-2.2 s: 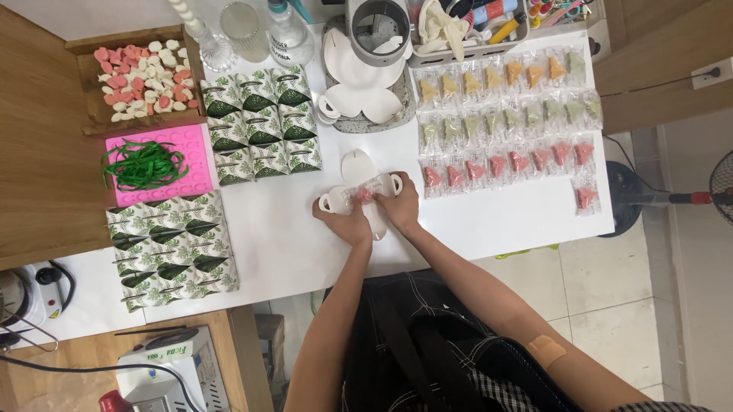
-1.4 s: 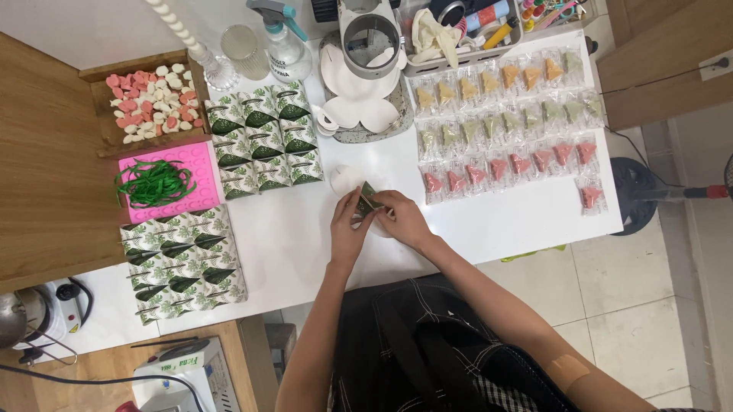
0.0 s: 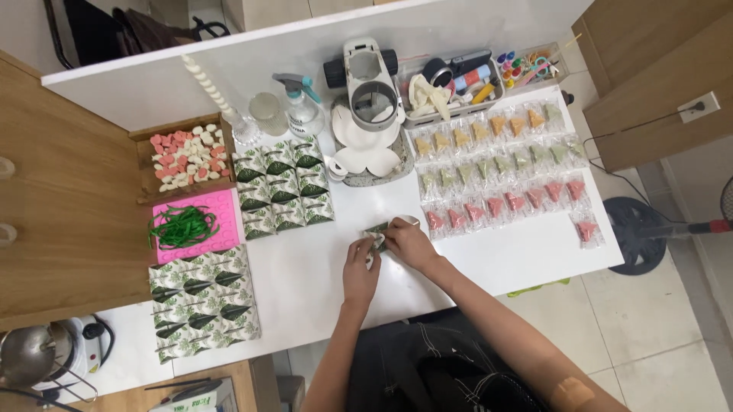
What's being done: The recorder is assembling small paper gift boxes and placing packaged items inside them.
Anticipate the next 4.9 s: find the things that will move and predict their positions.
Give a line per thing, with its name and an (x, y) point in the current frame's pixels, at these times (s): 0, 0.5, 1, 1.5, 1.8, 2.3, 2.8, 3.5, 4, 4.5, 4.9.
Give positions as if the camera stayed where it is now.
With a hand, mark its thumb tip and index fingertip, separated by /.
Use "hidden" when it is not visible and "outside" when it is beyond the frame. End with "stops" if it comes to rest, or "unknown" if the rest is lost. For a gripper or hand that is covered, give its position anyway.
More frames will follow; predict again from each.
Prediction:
leaf-print paper gift box: (379, 237) (374, 232) (374, 236) (366, 239) (370, 236) (379, 227) (380, 220) (353, 240) (271, 245) (265, 239) (264, 239)
left hand: (376, 253)/(373, 238) (374, 246)/(367, 239) (373, 245)/(367, 240) (364, 240)/(336, 231) (357, 241)/(345, 233) (381, 234)/(377, 225) (380, 228)/(375, 221) (363, 249)/(343, 245) (277, 252)/(258, 265) (268, 244)/(266, 248) (268, 244)/(266, 249)
right hand: (386, 241)/(384, 237) (383, 234)/(377, 223) (384, 235)/(381, 226) (376, 242)/(376, 232) (381, 238)/(376, 235) (391, 225)/(386, 218) (391, 219)/(387, 212) (367, 240)/(366, 228) (291, 258)/(288, 240) (284, 253)/(280, 235) (284, 253)/(280, 236)

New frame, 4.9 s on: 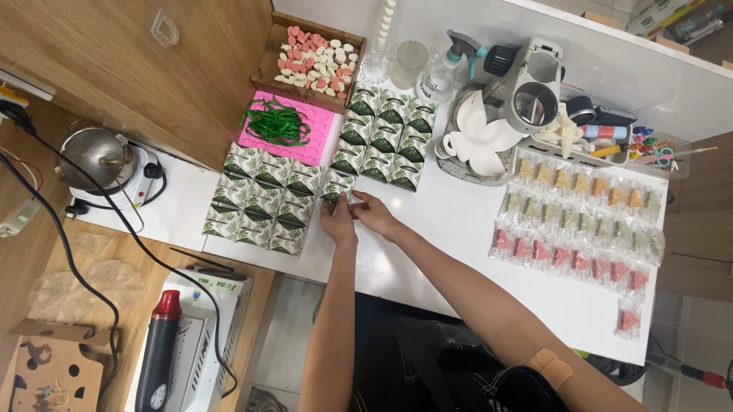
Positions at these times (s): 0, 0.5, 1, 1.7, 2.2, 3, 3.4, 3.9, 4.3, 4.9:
leaf-print paper gift box: (480, 141) (480, 141) (480, 141) (483, 134) (477, 134) (462, 218) (439, 219) (435, 217) (442, 221) (446, 222)
pink item in clear wrapper: (628, 320) (628, 320) (628, 320) (628, 320) (628, 320) (628, 320) (628, 320) (617, 303) (628, 315) (459, 221)
left hand: (342, 193)/(333, 196) (343, 197)/(324, 204) (422, 224)/(399, 210) (431, 224)/(418, 208) (429, 225)/(418, 212) (430, 224)/(416, 229) (433, 250)/(422, 249) (428, 248)/(418, 247) (434, 250)/(422, 246) (432, 246)/(425, 242)
right hand: (354, 210)/(355, 192) (354, 214)/(357, 194) (495, 185)/(505, 156) (495, 171)/(490, 160) (497, 172)/(495, 170) (510, 263)/(497, 248) (606, 283)/(622, 277) (616, 303)/(634, 307) (629, 305)/(636, 311) (461, 220)/(467, 213)

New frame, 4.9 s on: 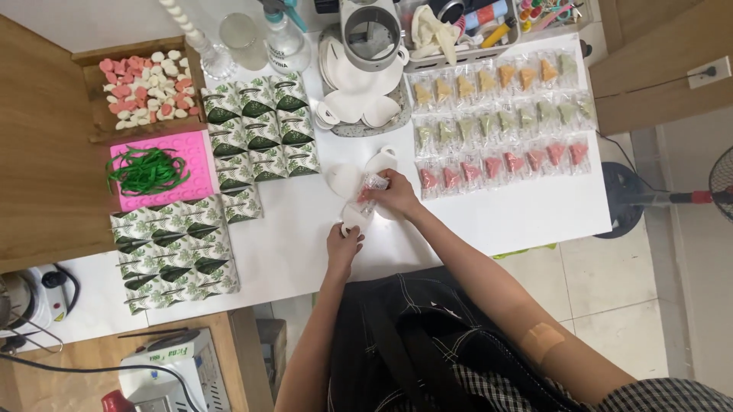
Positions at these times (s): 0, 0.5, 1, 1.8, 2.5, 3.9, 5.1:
leaf-print paper gift box: (365, 192) (366, 196) (361, 201) (362, 196) (361, 194) (364, 208) (370, 207)
left hand: (356, 228)/(352, 224) (344, 225)/(342, 227) (351, 197)/(320, 220) (364, 211)/(349, 181) (368, 209)/(359, 179) (362, 225)/(353, 207) (368, 223)/(364, 209)
right hand: (366, 194)/(372, 181) (376, 187)/(408, 168) (364, 196)/(383, 185) (371, 207)/(366, 178) (363, 204)/(367, 196) (371, 215)/(370, 211) (375, 210)/(373, 204)

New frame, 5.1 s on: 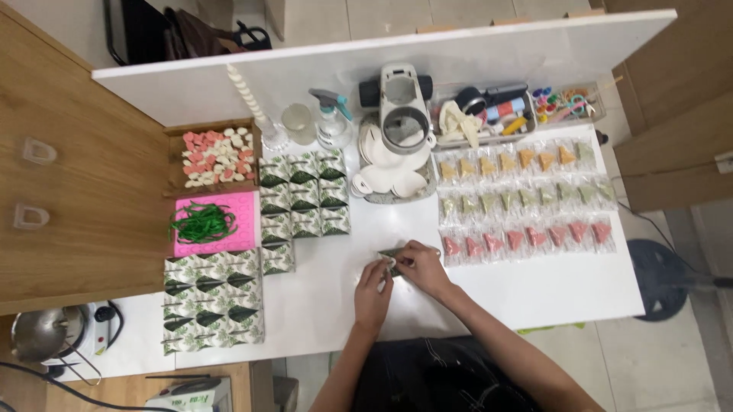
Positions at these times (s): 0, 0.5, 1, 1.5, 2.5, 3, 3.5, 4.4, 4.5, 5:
leaf-print paper gift box: (393, 261) (394, 262) (398, 262) (394, 254) (397, 250) (402, 254) (361, 263) (309, 257) (309, 256) (308, 248)
left hand: (390, 276)/(387, 263) (396, 273)/(388, 265) (403, 274)/(392, 270) (404, 283)/(373, 252) (395, 258)/(392, 249) (399, 265)/(394, 255) (369, 270)/(356, 264) (315, 264)/(308, 262) (315, 263)/(308, 261) (339, 274)/(312, 281)
right hand: (398, 265)/(396, 259) (402, 268)/(399, 259) (405, 268)/(405, 258) (398, 260)/(403, 254) (408, 253)/(405, 243) (412, 256)/(410, 247) (382, 265)/(379, 251) (329, 265)/(326, 248) (330, 265)/(328, 248) (420, 195)/(416, 176)

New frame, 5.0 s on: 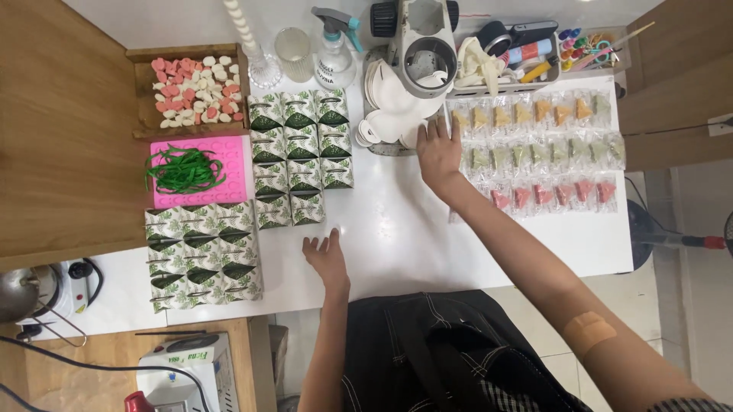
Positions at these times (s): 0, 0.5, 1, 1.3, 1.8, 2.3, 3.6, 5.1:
leaf-print paper gift box: (402, 113) (399, 118) (395, 115) (385, 188) (407, 204) (403, 204) (394, 208) (405, 210)
pink item in clear wrapper: (606, 192) (606, 192) (606, 192) (606, 192) (606, 192) (583, 176) (395, 208) hidden
left hand: (335, 231)/(305, 239) (346, 231)/(319, 228) (357, 228)/(337, 221) (334, 226)/(354, 220) (385, 221)/(349, 218) (366, 217)/(339, 212) (367, 219)/(353, 211) (410, 223)/(406, 190)
right hand: (426, 145)/(422, 124) (423, 149)/(423, 153) (422, 148)/(416, 147) (427, 241)/(418, 231) (513, 198)/(526, 188) (589, 180)/(601, 176) (396, 211)/(397, 200) (411, 221)/(413, 200)

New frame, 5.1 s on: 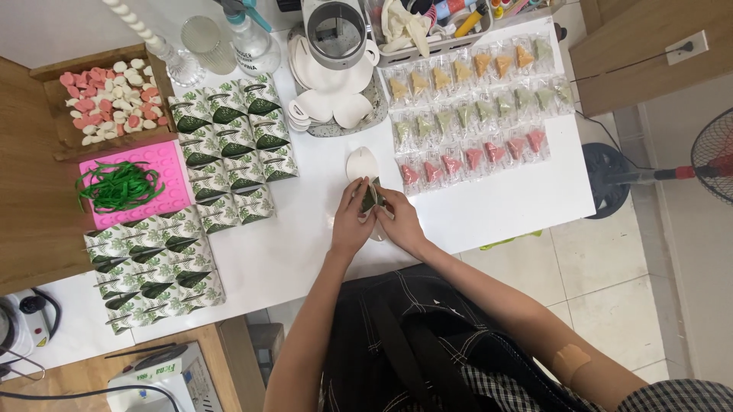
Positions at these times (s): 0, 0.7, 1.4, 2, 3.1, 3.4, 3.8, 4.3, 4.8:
left hand: (375, 210)/(366, 177) (371, 208)/(363, 179) (355, 204)/(351, 205) (348, 219)/(327, 199) (361, 203)/(359, 195) (369, 204)/(360, 199) (369, 209)/(344, 193) (336, 201)/(309, 199) (360, 207)/(354, 186)
right hand: (377, 208)/(377, 185) (372, 203)/(368, 191) (368, 201)/(367, 196) (368, 203)/(367, 197) (374, 200)/(369, 185) (375, 198)/(373, 184) (366, 197)/(379, 210) (371, 199)/(372, 194) (376, 196)/(375, 190)

